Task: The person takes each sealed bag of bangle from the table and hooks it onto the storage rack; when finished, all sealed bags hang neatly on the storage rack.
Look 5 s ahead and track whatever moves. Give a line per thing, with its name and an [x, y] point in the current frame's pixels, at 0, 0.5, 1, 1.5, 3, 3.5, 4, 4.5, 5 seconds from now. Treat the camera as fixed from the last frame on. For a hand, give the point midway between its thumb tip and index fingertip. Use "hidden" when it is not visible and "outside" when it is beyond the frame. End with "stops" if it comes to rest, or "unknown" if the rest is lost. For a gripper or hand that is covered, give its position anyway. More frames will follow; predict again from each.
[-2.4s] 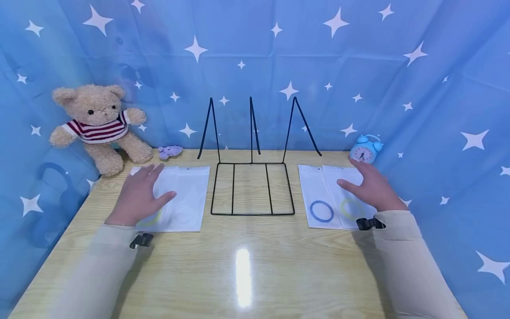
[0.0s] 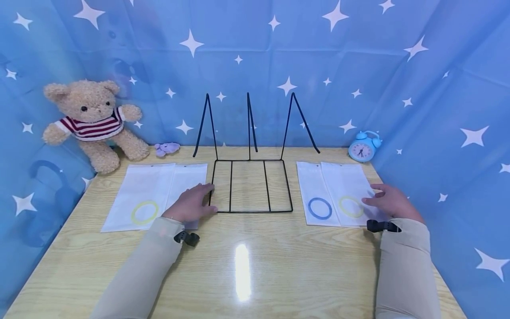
sealed bag with yellow bangle: [349, 193] [350, 193] [351, 192] [347, 191] [339, 174] [345, 177] [335, 175] [323, 175] [321, 175]
right hand: [375, 193] [379, 200] [380, 200] [378, 198] [369, 182] [372, 185] [365, 182] [350, 175] [350, 173]

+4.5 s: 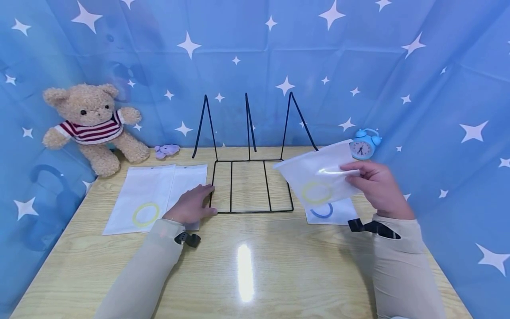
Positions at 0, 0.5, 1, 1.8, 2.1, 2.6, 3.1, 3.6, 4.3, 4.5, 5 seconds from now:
sealed bag with yellow bangle: [322, 174] [320, 174] [323, 173] [320, 160] [316, 156] [309, 154] [311, 162] [307, 160] [303, 157] [303, 156] [301, 150]
right hand: [350, 173] [350, 172] [352, 171] [353, 171] [348, 169] [342, 170] [337, 178] [331, 180] [330, 179] [329, 179] [326, 175]

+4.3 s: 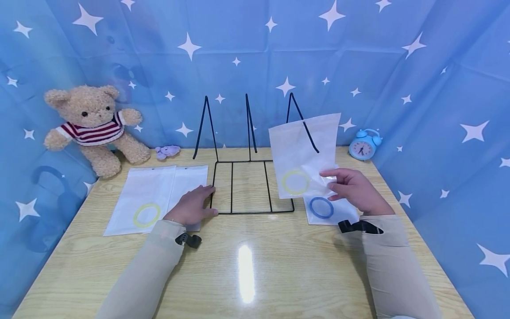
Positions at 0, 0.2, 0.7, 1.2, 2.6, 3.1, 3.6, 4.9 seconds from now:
sealed bag with yellow bangle: [304, 158] [304, 157] [301, 151] [300, 144] [302, 134] [300, 133] [292, 129] [292, 129]
right hand: [331, 180] [330, 179] [326, 176] [325, 174] [328, 169] [324, 172] [328, 172] [345, 195]

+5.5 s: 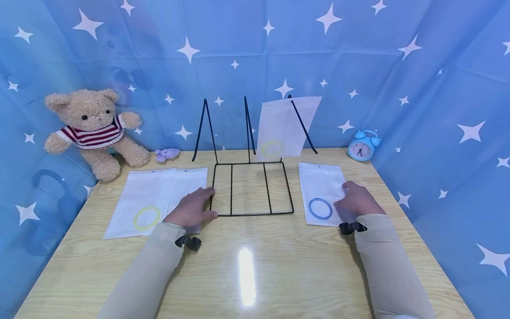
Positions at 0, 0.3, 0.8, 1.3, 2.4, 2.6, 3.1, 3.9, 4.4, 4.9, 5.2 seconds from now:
sealed bag with blue bangle: [324, 194] [326, 194] [329, 186] [331, 177] [343, 163] [338, 164] [317, 177] [288, 189] [277, 186] [272, 182] [271, 180]
right hand: [345, 196] [344, 196] [346, 187] [350, 179] [360, 172] [356, 174] [339, 183] [315, 195] [309, 195] [305, 192] [304, 191]

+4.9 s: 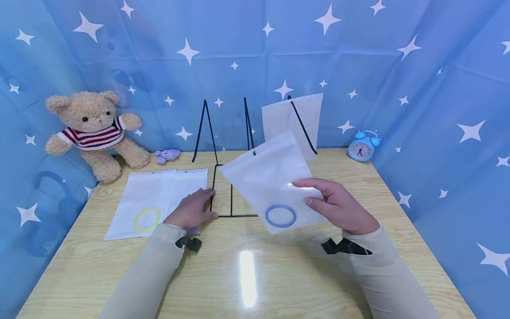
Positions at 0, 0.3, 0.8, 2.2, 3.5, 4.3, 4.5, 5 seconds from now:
sealed bag with blue bangle: [273, 183] [271, 181] [246, 169] [257, 176] [262, 149] [252, 138] stops
right hand: [305, 192] [304, 191] [303, 194] [286, 205] [290, 190] [289, 190] [290, 189] [298, 198]

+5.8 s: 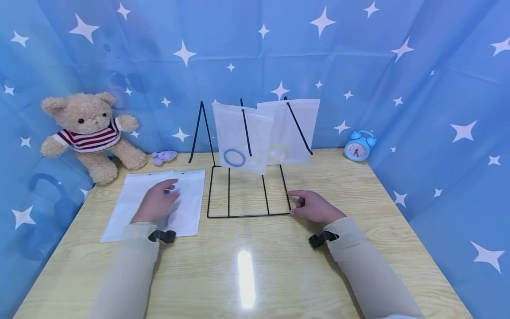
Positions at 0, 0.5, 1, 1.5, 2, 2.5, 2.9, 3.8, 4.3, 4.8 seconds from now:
sealed bag with yellow bangle: [135, 203] [135, 203] [140, 204] [138, 204] [139, 200] [145, 200] [152, 199] [168, 181] [169, 183] [171, 185]
left hand: [184, 186] [142, 197] [136, 203] [135, 205] [135, 202] [132, 197] [138, 193] [146, 178] [148, 176] [151, 176]

